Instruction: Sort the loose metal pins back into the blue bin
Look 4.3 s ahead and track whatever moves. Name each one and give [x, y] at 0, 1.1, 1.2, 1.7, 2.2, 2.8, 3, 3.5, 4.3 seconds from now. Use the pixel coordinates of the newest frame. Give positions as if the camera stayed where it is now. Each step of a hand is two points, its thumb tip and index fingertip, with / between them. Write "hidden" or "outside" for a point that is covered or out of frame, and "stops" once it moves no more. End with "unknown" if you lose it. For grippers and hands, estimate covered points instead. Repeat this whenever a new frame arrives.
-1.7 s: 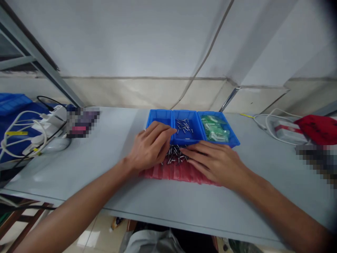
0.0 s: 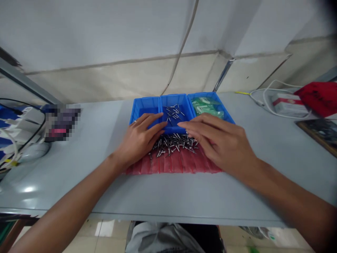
small metal pin: hidden [176, 138] [179, 126] hidden hidden hidden hidden hidden hidden
small metal pin: hidden hidden hidden hidden [186, 134] [179, 137] [175, 102] hidden hidden
left hand: [162, 133]/[168, 124] [166, 136]/[166, 137] [162, 132]/[164, 129] [157, 130]/[161, 128] [160, 134]/[162, 130] [169, 142]/[167, 134] [163, 137]/[164, 126] [160, 133]/[163, 129] [167, 142]/[168, 140]
right hand: [195, 131]/[179, 127] [185, 136]/[183, 132] [190, 129]/[187, 122] [187, 147]/[176, 146] [189, 137]/[185, 135] [186, 136]/[185, 133] [198, 121]/[195, 104] [185, 149]/[173, 147] [185, 139]/[184, 138]

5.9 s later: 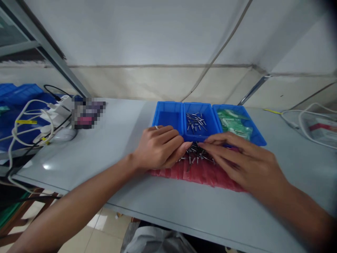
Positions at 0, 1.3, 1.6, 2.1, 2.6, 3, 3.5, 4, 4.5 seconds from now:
left hand: [187, 143]/[176, 149] [182, 143]/[176, 149] [184, 139]/[189, 130] [181, 137]/[189, 134] [194, 153]/[200, 143] [192, 147]/[194, 145] [183, 134]/[188, 130] [179, 137]/[192, 133] [180, 136]/[194, 127]
right hand: [212, 150]/[198, 148] [237, 131]/[232, 114] [208, 157]/[196, 153] [207, 155]/[198, 154] [213, 148]/[215, 146] [215, 147]/[214, 147] [223, 146]/[212, 139] [221, 141]/[215, 141] [206, 157]/[194, 155]

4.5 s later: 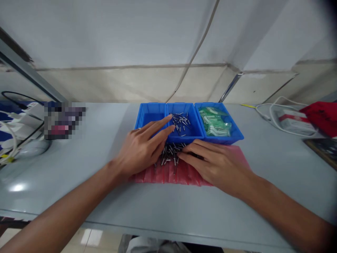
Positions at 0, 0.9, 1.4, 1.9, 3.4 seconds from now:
left hand: [163, 139]/[176, 129] [163, 142]/[173, 137] [164, 145]/[174, 140] [175, 157]/[180, 149] [164, 145]/[158, 152]
right hand: [191, 158]/[180, 156] [186, 161]/[175, 159] [184, 160]/[173, 159] [191, 152]/[191, 151] [185, 158]/[174, 153]

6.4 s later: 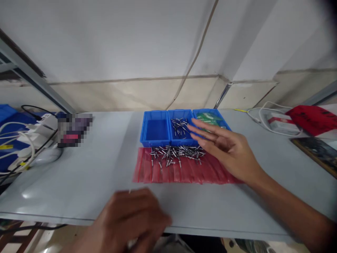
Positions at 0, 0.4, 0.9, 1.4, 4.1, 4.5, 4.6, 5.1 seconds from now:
left hand: [157, 228]/[171, 220] [176, 137]/[177, 128] [173, 143]/[177, 135] [167, 142]/[173, 139] [173, 133]/[178, 129] [176, 145]/[177, 137] [173, 146]/[176, 139] [182, 149]/[184, 146]
right hand: [201, 143]/[194, 124] [191, 158]/[178, 155] [195, 149]/[184, 142] [197, 153]/[188, 136] [200, 146]/[191, 138] [195, 155]/[183, 152] [196, 152]/[187, 151] [200, 146]/[198, 144]

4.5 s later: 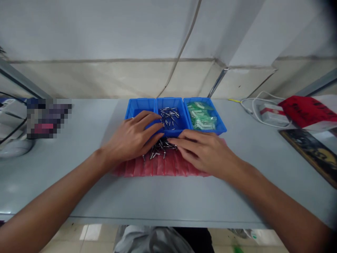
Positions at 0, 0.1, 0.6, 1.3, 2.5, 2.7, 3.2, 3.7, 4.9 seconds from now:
left hand: [161, 136]/[163, 127] [158, 137]/[162, 129] [165, 141]/[168, 137] [163, 143]/[164, 141] [162, 139]/[166, 125] [164, 145]/[169, 138] [162, 143]/[163, 142] [164, 145]/[162, 128] [162, 145]/[165, 143]
right hand: [181, 146]/[169, 144] [182, 144]/[172, 143] [184, 137]/[182, 135] [184, 139]/[183, 135] [185, 141]/[179, 140] [184, 141]/[183, 139] [182, 144]/[184, 141] [189, 135]/[190, 121] [180, 145]/[179, 141]

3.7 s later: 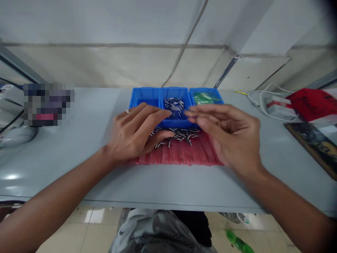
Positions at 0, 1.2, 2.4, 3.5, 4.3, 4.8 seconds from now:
left hand: [170, 134]/[169, 116] [167, 134]/[170, 132] [163, 126]/[169, 121] [171, 137]/[168, 135] [162, 133]/[155, 141] [162, 131]/[153, 141]
right hand: [197, 123]/[199, 109] [187, 133]/[186, 130] [182, 142]/[171, 138] [190, 133]/[190, 130] [177, 144]/[166, 143] [180, 140]/[170, 142]

